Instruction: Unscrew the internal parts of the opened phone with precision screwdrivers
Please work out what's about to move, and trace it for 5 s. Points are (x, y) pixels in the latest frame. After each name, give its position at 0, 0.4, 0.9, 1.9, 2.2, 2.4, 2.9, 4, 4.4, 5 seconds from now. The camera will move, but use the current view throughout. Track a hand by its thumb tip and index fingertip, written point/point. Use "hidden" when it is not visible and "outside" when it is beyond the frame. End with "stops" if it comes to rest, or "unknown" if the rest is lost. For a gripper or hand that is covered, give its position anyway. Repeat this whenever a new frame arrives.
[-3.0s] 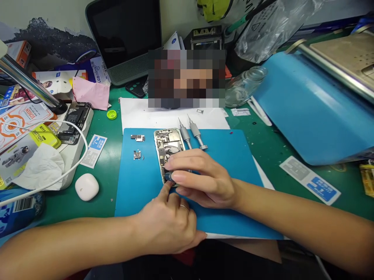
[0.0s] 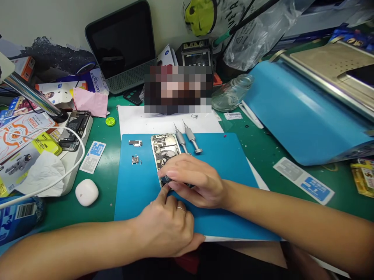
dark gray precision screwdriver: (166, 180) (165, 180) (165, 180) (228, 136) (205, 129) (206, 131) (199, 135) (191, 136) stops
thick silver precision screwdriver: (191, 136) (191, 136) (191, 136) (191, 136) (191, 136) (191, 136) (191, 136) (191, 136) (187, 138) (233, 111)
right hand: (172, 183)/(164, 176) (172, 181)/(163, 175) (171, 182)/(163, 177) (208, 137)/(210, 129) (205, 126)/(194, 127) (207, 131)/(195, 133) (202, 134)/(192, 139) (193, 156)/(191, 148) (194, 152)/(191, 152) (261, 91)/(243, 99)

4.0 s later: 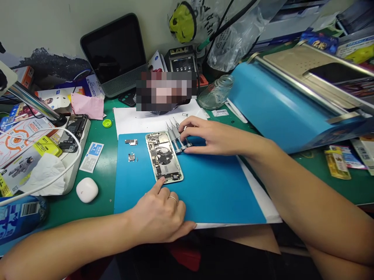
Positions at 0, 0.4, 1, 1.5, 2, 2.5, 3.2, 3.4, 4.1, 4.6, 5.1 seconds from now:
thick silver precision screwdriver: (176, 134) (176, 134) (211, 108) (198, 114) (196, 116) (195, 118) (199, 118) (199, 128) (167, 164) (167, 162) (200, 139)
left hand: (197, 226)/(173, 212) (197, 226)/(173, 212) (197, 226)/(172, 211) (197, 225)/(172, 211) (197, 225)/(173, 212) (198, 227)/(173, 212) (198, 226)/(174, 213) (198, 225)/(175, 214) (199, 224)/(175, 212) (199, 224)/(175, 213) (177, 181)/(170, 185)
right hand: (184, 151)/(183, 144) (185, 148)/(182, 148) (232, 90)/(221, 98) (189, 119)/(190, 102) (185, 128)/(185, 106) (187, 128)/(185, 105) (189, 128)/(197, 101) (186, 139)/(204, 111) (167, 173)/(164, 155) (168, 171)/(164, 153) (180, 151)/(204, 122)

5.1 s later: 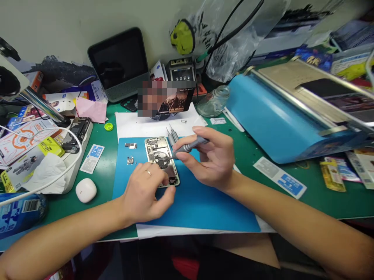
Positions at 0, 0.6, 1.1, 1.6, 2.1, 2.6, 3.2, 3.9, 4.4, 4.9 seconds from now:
thick silver precision screwdriver: (189, 146) (195, 146) (190, 153) (189, 155) (189, 155) (187, 155) (187, 154) (187, 155) (187, 153) (189, 153)
left hand: (172, 185)/(165, 188) (165, 169)/(165, 158) (168, 169)/(170, 168) (169, 169)/(171, 172) (170, 170)/(172, 172) (172, 170)/(172, 171) (170, 169)/(172, 171) (171, 171)/(172, 171) (171, 170)/(172, 171) (169, 171)/(164, 165)
right hand: (176, 156)/(195, 131) (179, 157)/(206, 128) (175, 164)/(201, 133) (175, 164)/(199, 139) (175, 164)/(198, 139) (173, 165)/(197, 138) (173, 164)/(196, 138) (173, 165)/(193, 137) (174, 164)/(196, 135) (177, 162)/(203, 135)

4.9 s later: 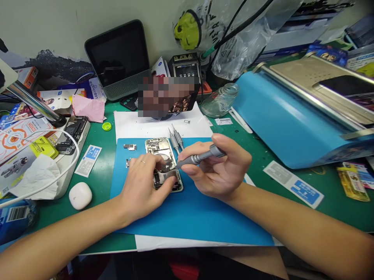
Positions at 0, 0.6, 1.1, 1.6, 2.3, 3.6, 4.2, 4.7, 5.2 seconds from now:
thick silver precision screwdriver: (198, 158) (184, 163) (175, 172) (170, 179) (169, 182) (162, 188) (161, 188) (161, 188) hidden
left hand: (172, 176)/(166, 169) (203, 263)/(201, 225) (198, 267)/(207, 225) (193, 262)/(207, 225) (192, 260)/(206, 225) (193, 252)/(205, 225) stops
right hand: (182, 168)/(217, 138) (174, 172)/(191, 149) (174, 181)/(180, 160) (167, 186)/(162, 170) (166, 189)/(159, 175) (169, 188)/(157, 185) (173, 202)/(156, 184) (167, 190)/(154, 184) (164, 191)/(154, 189)

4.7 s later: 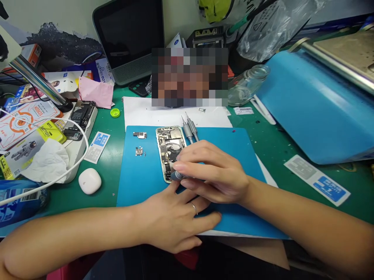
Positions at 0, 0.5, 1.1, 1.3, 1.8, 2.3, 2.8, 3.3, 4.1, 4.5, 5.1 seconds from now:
thick silver precision screwdriver: (177, 175) hidden hidden hidden hidden (228, 122) (242, 109) (233, 125) (236, 130) (226, 124) (225, 123)
right hand: (183, 178)/(170, 171) (180, 178)/(171, 176) (182, 179)/(168, 178) (180, 178)/(168, 180) (201, 165)/(219, 148) (214, 126)/(232, 104) (226, 112)/(243, 92) (224, 129)/(217, 124) (219, 129)/(213, 130) (209, 136)/(212, 141) (211, 136)/(213, 140)

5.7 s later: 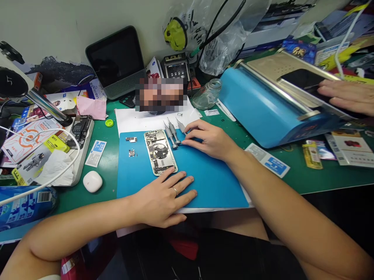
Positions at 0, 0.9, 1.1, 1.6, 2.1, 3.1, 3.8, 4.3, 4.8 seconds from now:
dark gray precision screwdriver: (173, 131) (173, 131) (173, 131) (174, 131) (206, 117) (202, 120) (200, 122) stops
right hand: (183, 141)/(185, 142) (186, 140)/(179, 140) (182, 143)/(178, 141) (181, 141)/(181, 140) (207, 119)/(209, 115) (218, 109)/(206, 106) (192, 127)/(201, 104) (194, 127)/(203, 105) (194, 127)/(205, 104)

